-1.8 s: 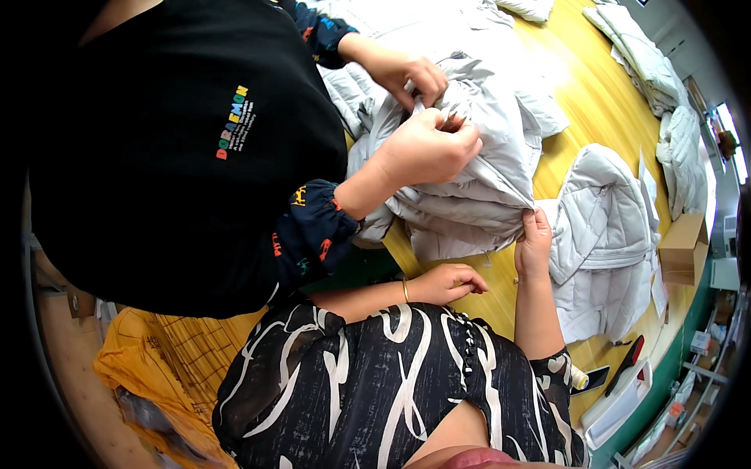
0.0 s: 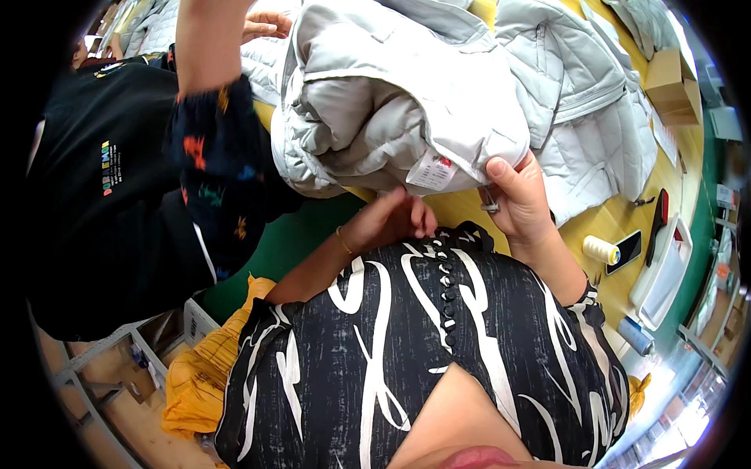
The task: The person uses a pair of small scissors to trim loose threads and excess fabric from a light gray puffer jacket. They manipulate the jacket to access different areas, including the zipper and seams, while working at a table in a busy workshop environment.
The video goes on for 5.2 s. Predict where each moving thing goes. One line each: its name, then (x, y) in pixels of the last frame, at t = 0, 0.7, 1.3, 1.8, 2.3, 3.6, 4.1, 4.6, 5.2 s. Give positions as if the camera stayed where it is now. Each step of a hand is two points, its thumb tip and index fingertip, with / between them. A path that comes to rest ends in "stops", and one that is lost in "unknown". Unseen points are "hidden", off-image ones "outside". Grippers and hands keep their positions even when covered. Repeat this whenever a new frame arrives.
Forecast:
light gray puffer jacket: (393, 100) (450, 50) (424, 61) (379, 65) (374, 73) (562, 94) (601, 70) (566, 52) (514, 150)
pink thread snips: hidden hidden (561, 251) (554, 239) (539, 227) hidden hidden hidden (646, 171)
left hand: (399, 190)/(428, 209) (449, 183)/(455, 151) (427, 193)/(441, 159) (417, 151)/(427, 134) (419, 143)/(418, 132) (358, 14)/outside unknown
right hand: (495, 159)/(481, 127) (486, 201)/(468, 174) (505, 246)/(504, 245) (535, 242)/(537, 233) (530, 240)/(544, 226) unknown

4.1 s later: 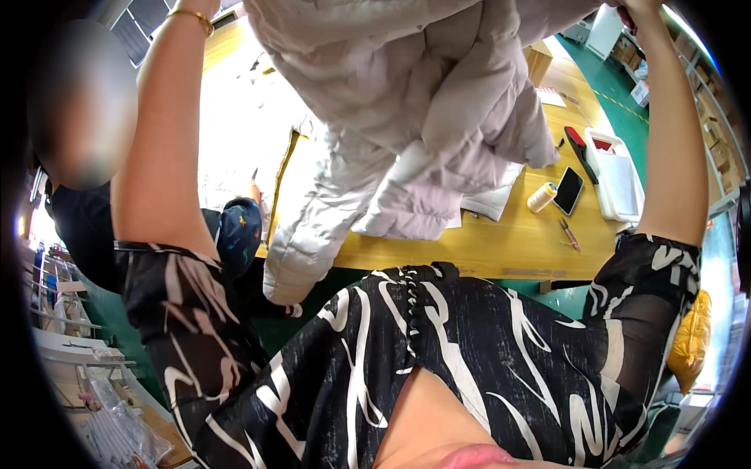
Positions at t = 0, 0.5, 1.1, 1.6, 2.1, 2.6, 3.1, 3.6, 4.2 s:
light gray puffer jacket: (405, 106) (395, 110) (409, 205) (411, 177) (404, 205) (414, 210) (410, 171) (406, 192) (399, 201)
pink thread snips: hidden hidden (518, 135) (551, 115) (535, 141) (522, 160) (500, 192) (463, 240) (443, 137)
left hand: outside (200, 128)/(192, 103) (327, 167)/(306, 147) (281, 116)/(296, 109) (304, 249)/(297, 254) (349, 151)/(332, 137) (299, 86)/(294, 74) (398, 252)/(391, 217) (384, 124)/(374, 98)

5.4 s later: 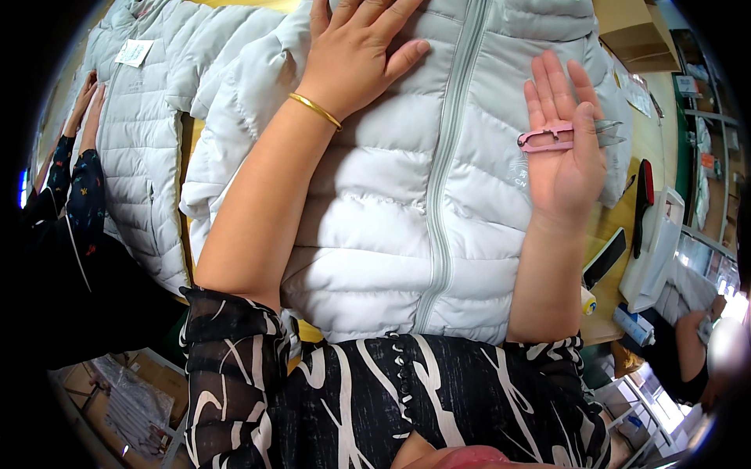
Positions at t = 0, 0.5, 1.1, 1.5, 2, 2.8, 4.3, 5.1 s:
light gray puffer jacket: (422, 182) (422, 182) (422, 182) (430, 178) (425, 165) (362, 220) (300, 287) (306, 256)
pink thread snips: (563, 137) (562, 145) (560, 145) (554, 148) (541, 142) (515, 188) (355, 211) (365, 234)
left hand: (421, 43)/outside (402, 44)/outside (428, 71)/(398, 7) (451, 92)/(357, 41) (426, 78)/(391, 66) (310, 109)/(346, 102) (205, 146)/(285, 127) (243, 141)/(302, 113)
right hand: (595, 104)/(565, 65) (590, 112)/(568, 74) (585, 114)/(566, 74) (581, 119)/(562, 78) (563, 110)/(545, 76) (513, 128)/(473, 74) (296, 225)/(314, 211) (308, 237)/(326, 224)

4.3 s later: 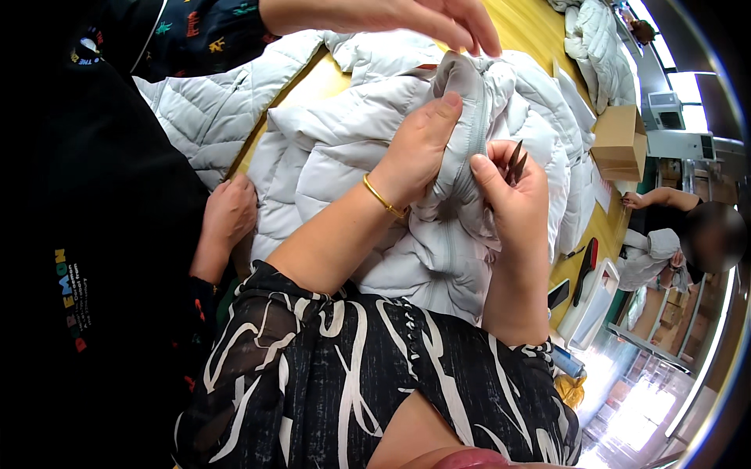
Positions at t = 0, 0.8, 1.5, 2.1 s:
pink thread snips: (515, 165) (488, 186) (506, 116) (504, 110)
left hand: (451, 91)/(483, 117) (443, 104)/(471, 115) stops
right hand: (472, 161)/(478, 160) (447, 177)/(459, 175) (512, 127)/(516, 115) (510, 121)/(516, 107)

